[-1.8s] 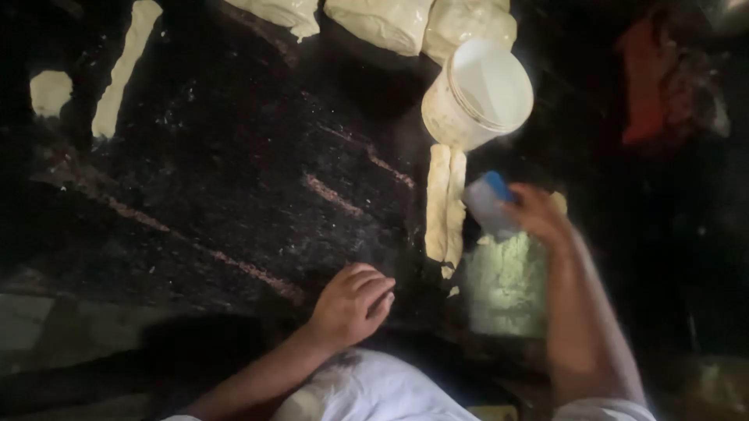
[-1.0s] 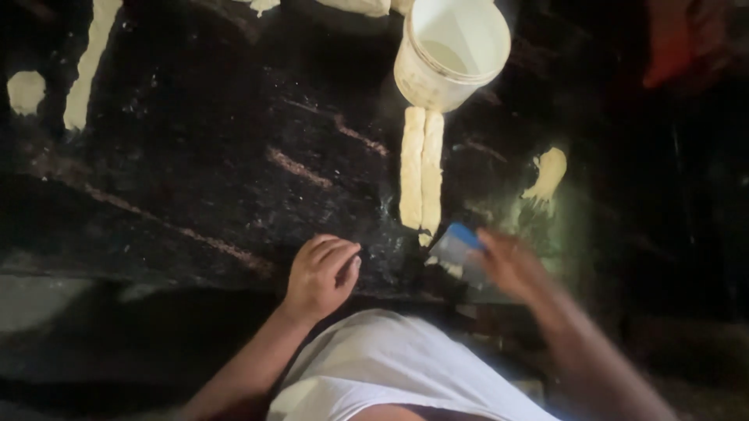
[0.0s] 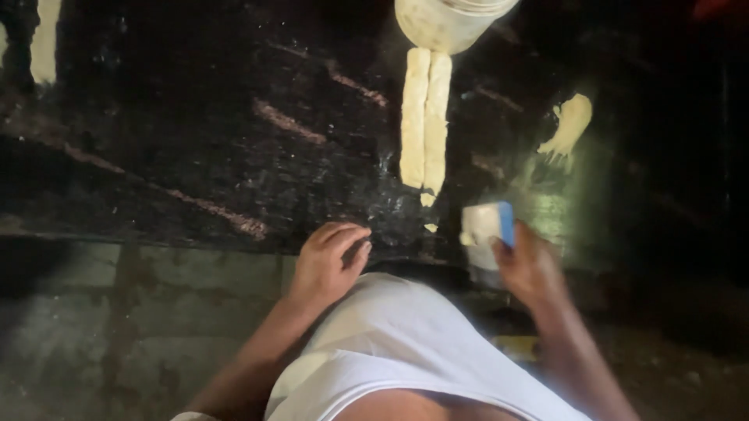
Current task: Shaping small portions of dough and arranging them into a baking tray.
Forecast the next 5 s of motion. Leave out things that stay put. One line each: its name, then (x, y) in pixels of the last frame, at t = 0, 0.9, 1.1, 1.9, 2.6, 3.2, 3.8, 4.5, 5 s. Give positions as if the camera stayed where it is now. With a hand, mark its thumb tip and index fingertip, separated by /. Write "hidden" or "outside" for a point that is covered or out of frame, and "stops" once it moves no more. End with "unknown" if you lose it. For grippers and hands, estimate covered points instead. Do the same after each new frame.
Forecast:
blue-handled dough scraper: (488, 237) (419, 181) (460, 180) outside stops
white plastic bucket: (451, 16) (451, 16) (451, 16) (451, 16) outside outside stops
long dough strip: (437, 123) (437, 123) (437, 123) (437, 123) (437, 123) (437, 123) (461, 140) (548, 227) (602, 227)
tiny dough scrap: (467, 239) (383, 182) (446, 218) hidden hidden hidden hidden hidden hidden
left hand: (366, 245)/(364, 231) (389, 182)/(393, 172) (428, 214)/(431, 202) (426, 208)/(421, 174) (390, 211)/(371, 183) (382, 212)/(371, 194) (453, 206)/(446, 167) (506, 222)/(499, 215) (548, 226)/(540, 208)
right hand: (493, 240)/(506, 236) (421, 173)/(418, 168) (468, 173)/(473, 167) (548, 83)/(573, 62) (449, 13)/(456, 17) (443, 9)/(455, 11) (480, 148)/(491, 124) (606, 224)/(605, 215) (664, 234)/(693, 212)

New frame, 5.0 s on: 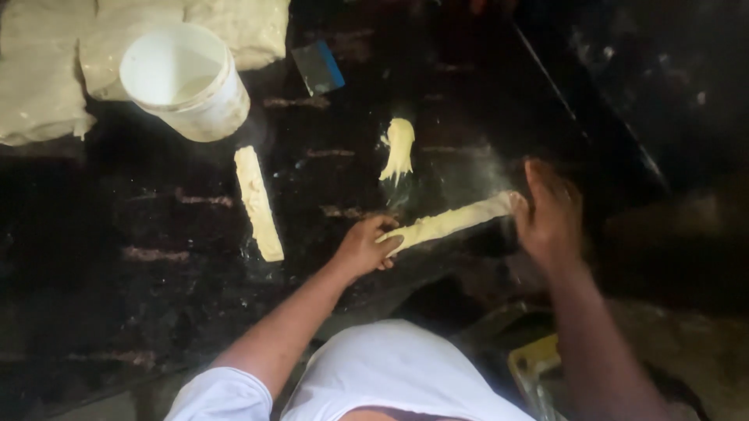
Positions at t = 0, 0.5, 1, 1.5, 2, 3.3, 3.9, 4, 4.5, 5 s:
blue-handled dough scraper: (318, 68) (318, 68) (318, 68) (318, 68) (318, 68) (318, 68) (318, 68) (318, 68) (339, 89) (344, 272)
long dough strip: (448, 221) (440, 231) (423, 233) (412, 251) (391, 251) (327, 265) (321, 271) stops
left hand: (403, 241)/(398, 226) (396, 242)/(397, 229) (376, 249)/(379, 241) (359, 262)/(363, 256) (341, 270)/(345, 262) (251, 282)/(250, 268) (220, 313)/(211, 300) (223, 312)/(211, 299) (228, 314)/(217, 299) (228, 317)/(219, 303)
right hand: (505, 203)/(518, 173) (468, 236)/(477, 201) (433, 246)/(444, 215) (395, 268)/(407, 238) (368, 280)/(379, 248) (278, 330)/(289, 286) (319, 142)/(331, 112) (319, 106)/(336, 78) (325, 96)/(337, 57) (349, 267)/(368, 232)

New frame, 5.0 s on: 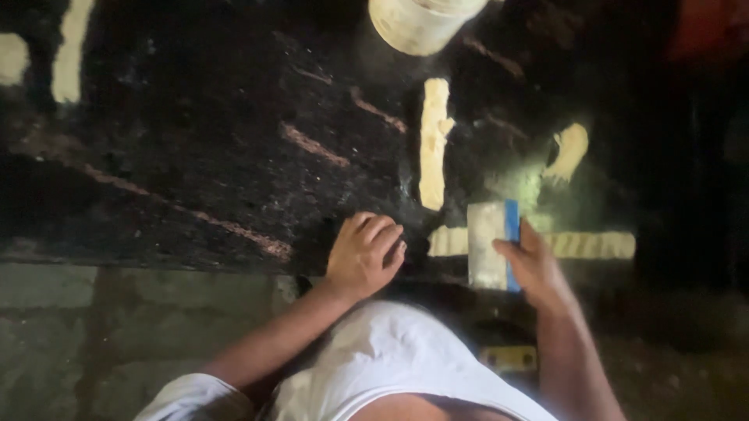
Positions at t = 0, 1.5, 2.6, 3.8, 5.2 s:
blue-handled dough scraper: (493, 246) (645, 245) (506, 161) stops
small dough portion: hidden (457, 246) (456, 251) (487, 245) (423, 209)
left hand: (400, 245)/(398, 229) (397, 228)/(394, 217) (454, 258)/(453, 234) (497, 265)/(501, 236) (428, 219)/(437, 210)
right hand: (499, 243)/(516, 217) (649, 236)/(654, 232) (466, 245)/(464, 237) (492, 255)/(509, 237) (450, 245)/(449, 231)

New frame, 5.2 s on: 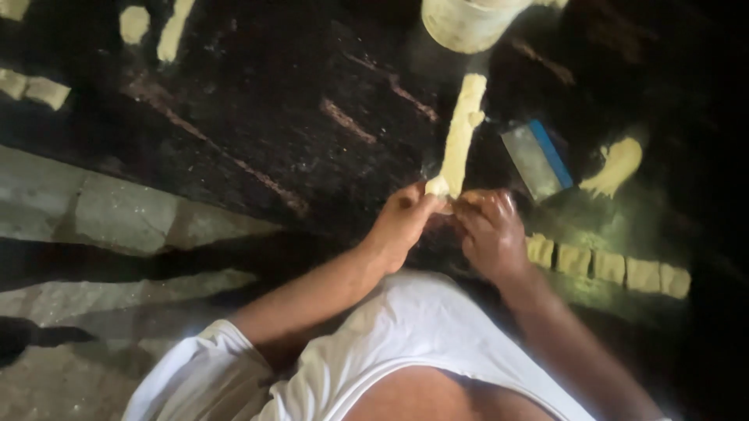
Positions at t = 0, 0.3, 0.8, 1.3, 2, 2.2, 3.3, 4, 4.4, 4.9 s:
small dough portion: (438, 188) (457, 199) (449, 216) (442, 231) hidden hidden hidden (434, 240) stops
small dough portion: hidden hidden hidden (486, 239) (469, 222) (466, 234) (465, 217) (417, 191) (438, 200) (459, 244)
left hand: (438, 196)/(450, 190) (457, 207)/(464, 197) (445, 209)/(432, 165) (454, 236)/(456, 216) (471, 221)/(480, 223) (472, 218)/(480, 222) (475, 228)/(481, 219) (415, 199)/(420, 186) (440, 209)/(449, 202) (457, 219)/(454, 185)
right hand: (454, 222)/(453, 205) (470, 234)/(472, 228) (448, 236)/(446, 222) (500, 242)/(504, 238) (486, 230)/(495, 215) (475, 252)/(488, 228) (483, 248)/(492, 242) (439, 191)/(439, 176) (454, 234)/(455, 220) (480, 249)/(473, 229)

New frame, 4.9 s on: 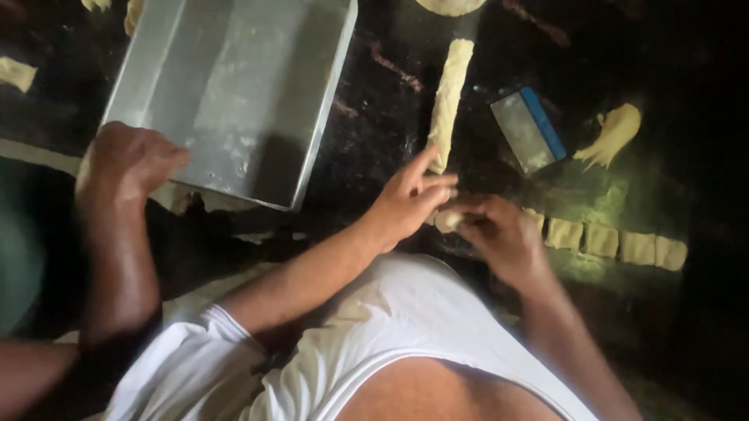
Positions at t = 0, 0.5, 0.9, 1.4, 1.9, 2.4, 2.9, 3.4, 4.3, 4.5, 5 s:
small dough portion: (425, 214) (430, 213) (269, 163) (255, 178) (259, 181) (262, 185) (266, 188) stops
small dough portion: (449, 219) (466, 205) (394, 196) (287, 194) stops
small dough portion: (534, 222) (534, 222) (534, 222) (534, 222) (534, 222) (534, 222) (530, 223) (526, 224) (465, 227) (451, 214) (469, 210)
left hand: (443, 192)/(442, 157) (428, 220)/(433, 208) (283, 174)/(275, 154) (257, 185)/(255, 177) (283, 196)/(291, 175) (281, 187)/(283, 178) (266, 191)/(270, 181) (369, 188)/(373, 169) (462, 243)/(469, 203) (458, 223)/(458, 191) (467, 212)/(472, 208)
right hand: (467, 223)/(460, 203) (475, 211)/(479, 189) (396, 191)/(393, 177) (326, 183)/(319, 172) (423, 196)/(418, 184) (463, 218)/(459, 206) (476, 212)/(473, 201) (541, 226)/(542, 213) (488, 220)/(488, 210) (498, 224)/(497, 220) (486, 214)/(497, 201)

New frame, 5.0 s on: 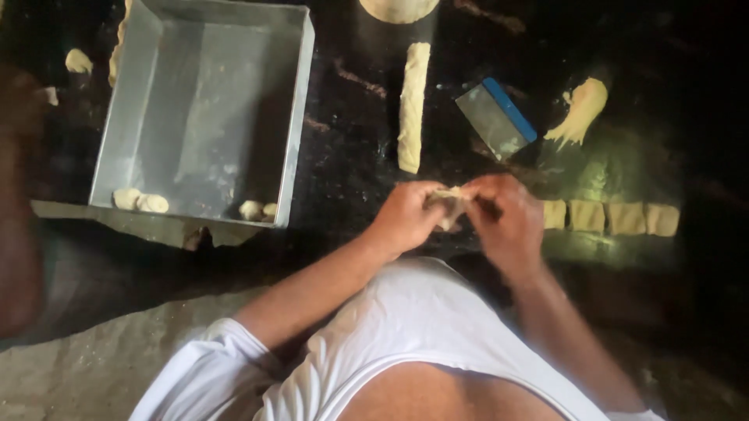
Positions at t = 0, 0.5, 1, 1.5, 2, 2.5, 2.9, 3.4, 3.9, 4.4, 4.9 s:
small dough portion: (449, 203) (472, 200) (456, 194) (409, 184) (407, 188) (413, 185) (412, 208) (412, 212) (279, 174) (287, 175) hidden
left hand: (445, 205)/(450, 201) (464, 211)/(464, 206) (455, 206)/(465, 196) (416, 191)/(420, 176) (411, 194)/(415, 184) (414, 190)/(423, 189) (401, 215)/(404, 177) (264, 181)/(257, 153) (214, 179)/(204, 163) (273, 182)/(278, 168) (279, 178)/(279, 178)
right hand: (461, 204)/(468, 190) (483, 196)/(477, 187) (461, 223)/(471, 205) (553, 155)/(556, 155) (512, 188)/(508, 181) (429, 223)/(421, 206) (413, 208)/(406, 186) (407, 204)/(405, 188) (268, 177)/(269, 155) (384, 182)/(382, 177) (523, 197)/(523, 192)

